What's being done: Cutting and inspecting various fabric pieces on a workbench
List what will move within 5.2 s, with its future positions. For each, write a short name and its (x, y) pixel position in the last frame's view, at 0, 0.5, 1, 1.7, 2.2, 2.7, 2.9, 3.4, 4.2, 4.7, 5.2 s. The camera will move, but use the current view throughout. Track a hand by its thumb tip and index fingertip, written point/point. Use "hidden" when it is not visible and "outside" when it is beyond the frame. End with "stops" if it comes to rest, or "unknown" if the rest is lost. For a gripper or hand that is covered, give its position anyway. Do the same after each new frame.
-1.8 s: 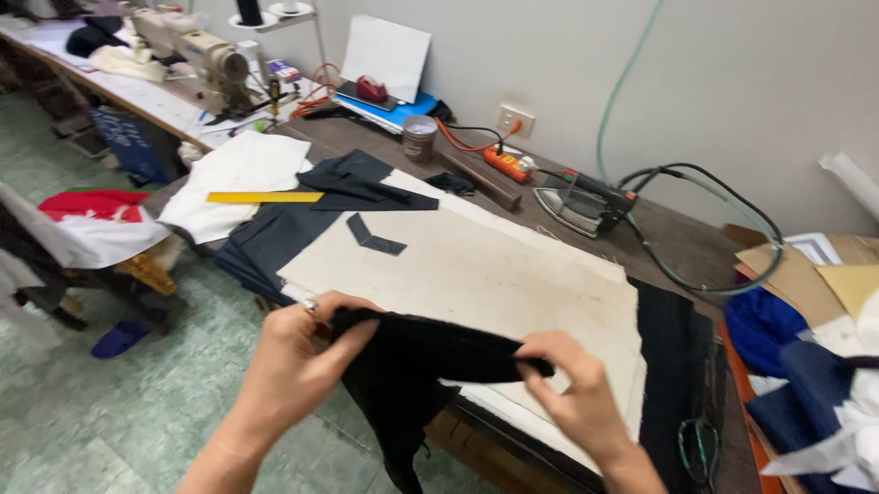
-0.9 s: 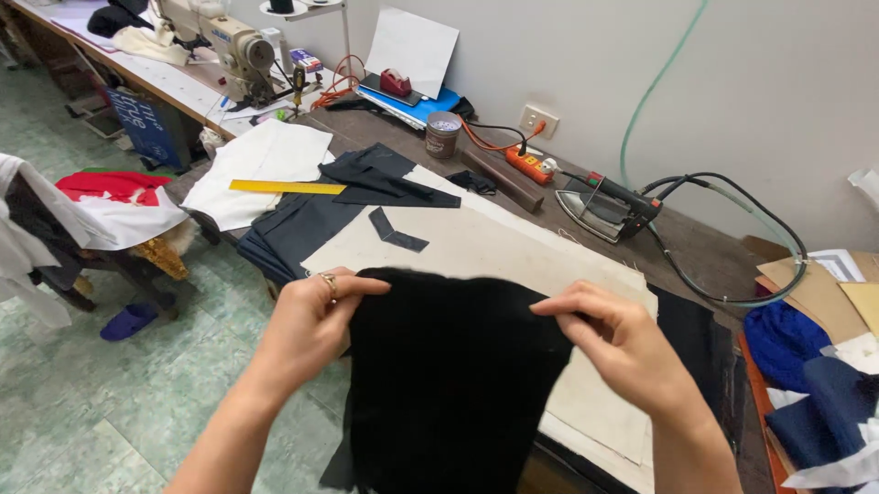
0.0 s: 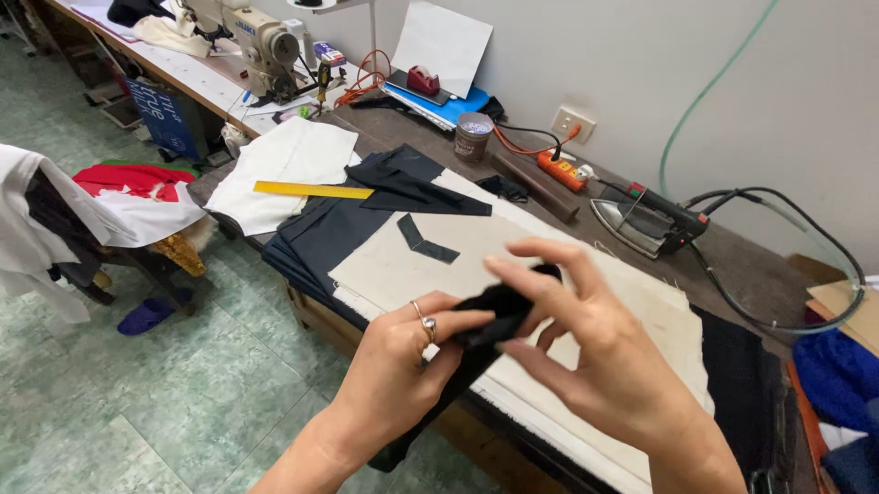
large black fabric piece: (474, 343) (571, 315) (624, 295) (561, 333) (569, 330) (499, 351) (518, 333) (587, 351) (602, 360) (600, 361) (593, 367)
left hand: (454, 339)/(494, 312) (500, 395)/(485, 380) (441, 321)/(468, 292) (427, 319)/(415, 312) (452, 285)/(434, 289) (411, 279)/(393, 288) (418, 279)/(395, 277) (652, 379)/(646, 354) (542, 386)/(548, 351) (524, 355)/(525, 342) (517, 349)/(511, 326)
right hand: (514, 342)/(489, 265) (669, 259)/(660, 243) (817, 283)/(781, 313) (715, 387)/(718, 387) (718, 375)/(721, 352) (686, 412)/(692, 394) (610, 376)/(624, 347) (702, 398)/(657, 391) (624, 380)/(629, 361) (623, 369)/(617, 358) (630, 375)/(627, 370)

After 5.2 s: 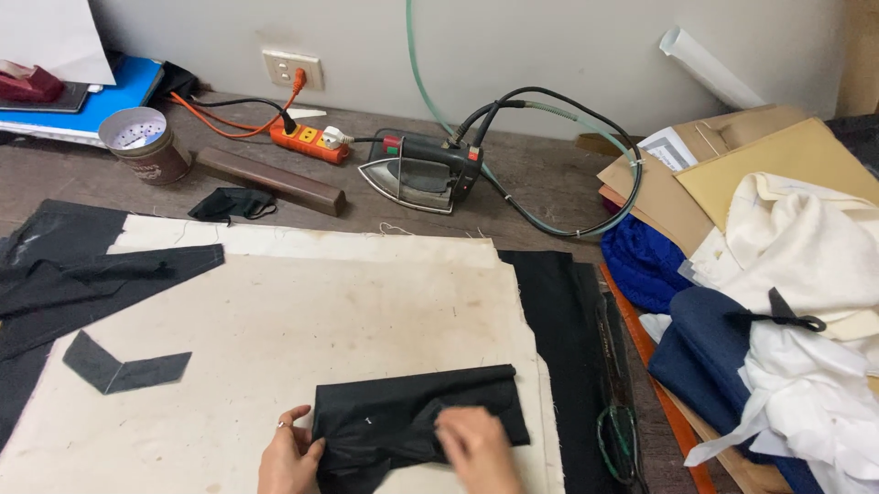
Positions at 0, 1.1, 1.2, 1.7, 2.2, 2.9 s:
large black fabric piece: (409, 420) (352, 397) (341, 398) (323, 369) (314, 360) (330, 379)
left hand: (321, 440)/(307, 409) (310, 466)/(341, 412) (315, 476)/(340, 438) (318, 423)/(316, 430) (300, 405)/(285, 384) (313, 388)/(308, 380)
right hand: (443, 427)/(440, 418) (448, 409)/(430, 402) (429, 416)/(394, 409) (380, 378)/(376, 383) (373, 340)/(361, 336) (356, 359)/(357, 338)

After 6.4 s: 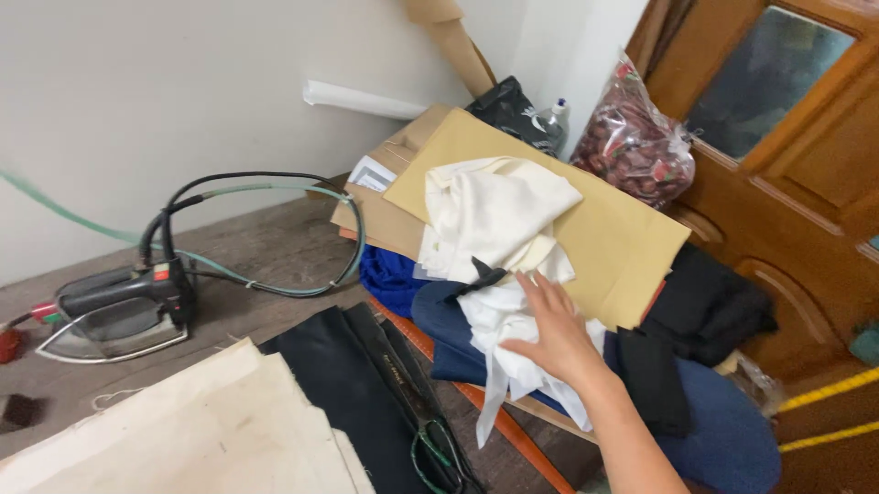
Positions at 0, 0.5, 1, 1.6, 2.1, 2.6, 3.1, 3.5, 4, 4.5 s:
large crumpled white fabric piece: (522, 336) (590, 303) (346, 451) outside outside outside outside outside outside outside
small white fabric scrap: hidden hidden hidden hidden outside outside (424, 391) (521, 358) (396, 411) (396, 411)
small black fabric scrap: (483, 276) (588, 209) hidden hidden hidden hidden hidden hidden hidden hidden
right hand: (502, 342)/(518, 271) (608, 296)/(605, 287) (365, 418)/(354, 401) outside (292, 435)/(290, 435) outside (524, 330)/(540, 311) (597, 317)/(603, 313) (326, 436)/(316, 432) (329, 451)/(331, 465)

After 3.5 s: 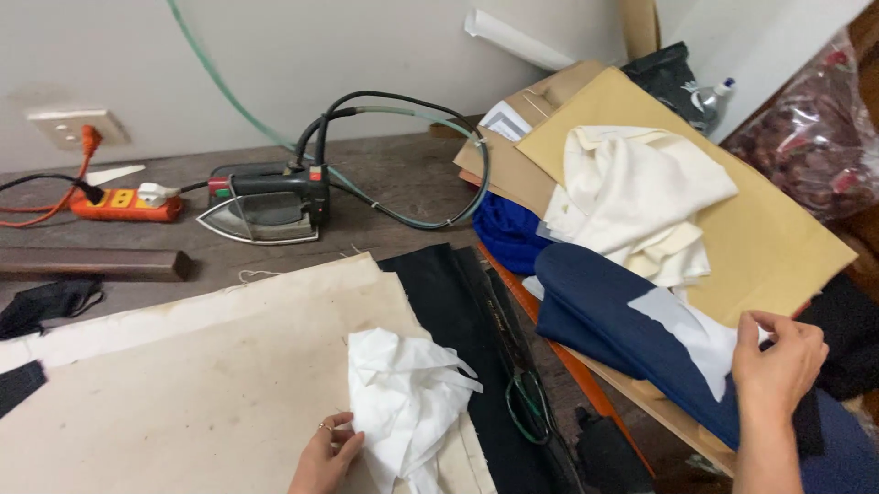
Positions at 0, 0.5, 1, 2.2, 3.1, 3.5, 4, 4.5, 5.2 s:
large crumpled white fabric piece: (405, 398) (383, 404) (297, 450) (257, 448) (212, 442) (202, 443) (221, 435) (252, 418) (247, 417)
small white fabric scrap: (694, 336) (559, 403) stops
left hand: (359, 436)/(353, 419) (338, 438)/(331, 420) (145, 449)/(131, 422) (213, 438)/(182, 439) (118, 493)/(93, 483) outside outside outside outside
right hand: (749, 318)/(754, 316) (443, 359)/(433, 353) (442, 373)/(442, 385) (474, 267)/(463, 262) (384, 389)/(370, 352) (339, 442)/(334, 432) (376, 427)/(370, 426) (415, 361)/(412, 364) (343, 467)/(319, 431)

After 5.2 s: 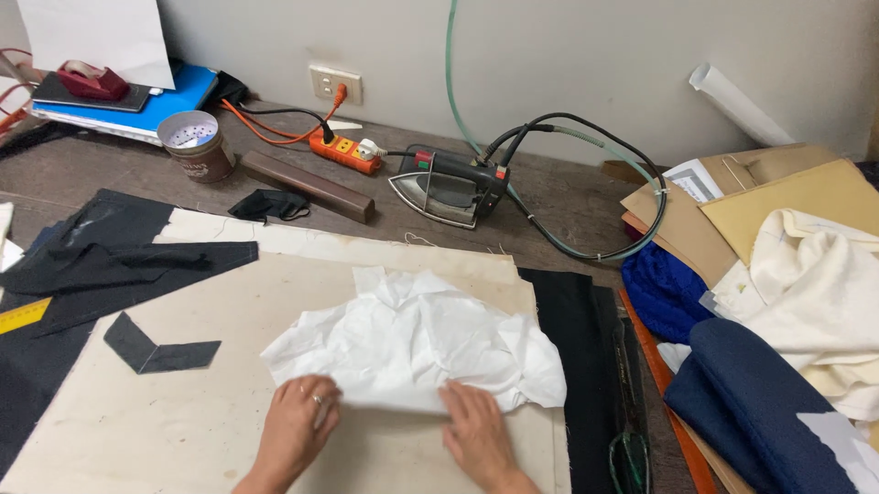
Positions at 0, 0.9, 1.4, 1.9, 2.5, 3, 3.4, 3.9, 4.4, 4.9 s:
large crumpled white fabric piece: (415, 346) (414, 295) (401, 372) (388, 388) (389, 392) (387, 396) (386, 390) (396, 377) (393, 376) (380, 383)
left hand: (339, 408)/(340, 395) (278, 234)/(279, 223) (258, 443)/(274, 434) (326, 454)/(326, 419) (308, 471)/(321, 451) (306, 491)/(305, 461) (433, 453)/(439, 444) (505, 448)/(522, 442) outside/(505, 452) outside/(505, 490)
right hand: (445, 430)/(439, 389) (590, 293)/(592, 279) (526, 471)/(540, 407) (616, 435)/(606, 432) (574, 422)/(577, 431) (618, 470)/(614, 473) outside outside outside outside

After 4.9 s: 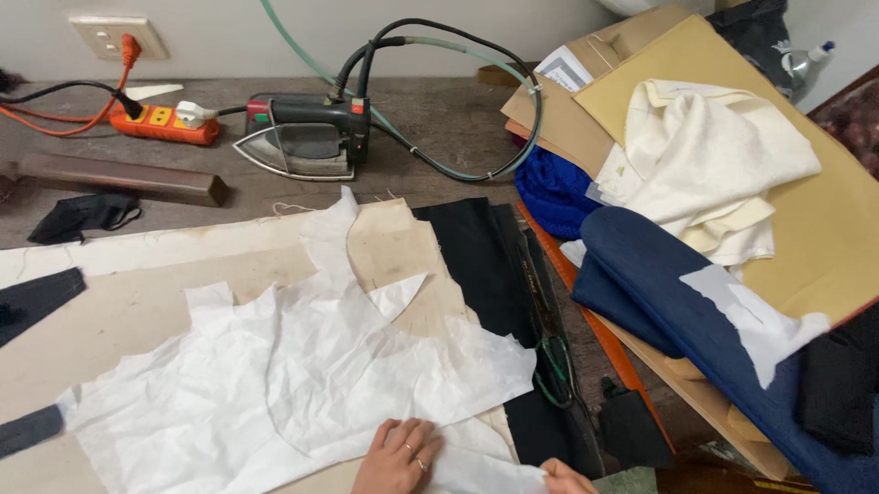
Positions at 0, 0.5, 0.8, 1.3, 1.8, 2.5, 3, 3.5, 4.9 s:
large crumpled white fabric piece: (291, 377) (303, 381) (300, 378) (297, 382) (292, 385) (304, 387) (300, 383) (295, 376) (239, 281)
left hand: (432, 453)/(440, 438) (467, 485)/(481, 469) (462, 482)/(467, 477) (421, 372)/(409, 367) (418, 391)/(420, 391) (383, 405)/(359, 387) outside/(216, 487) outside (148, 379)/(161, 318)
right hand: (546, 476)/(541, 479) (527, 433)/(511, 430) (518, 493)/(495, 485) (501, 353)/(490, 349) (471, 365)/(462, 362) (459, 298)/(453, 290) (441, 420)/(416, 416) (455, 407)/(436, 402) (316, 302)/(257, 250)

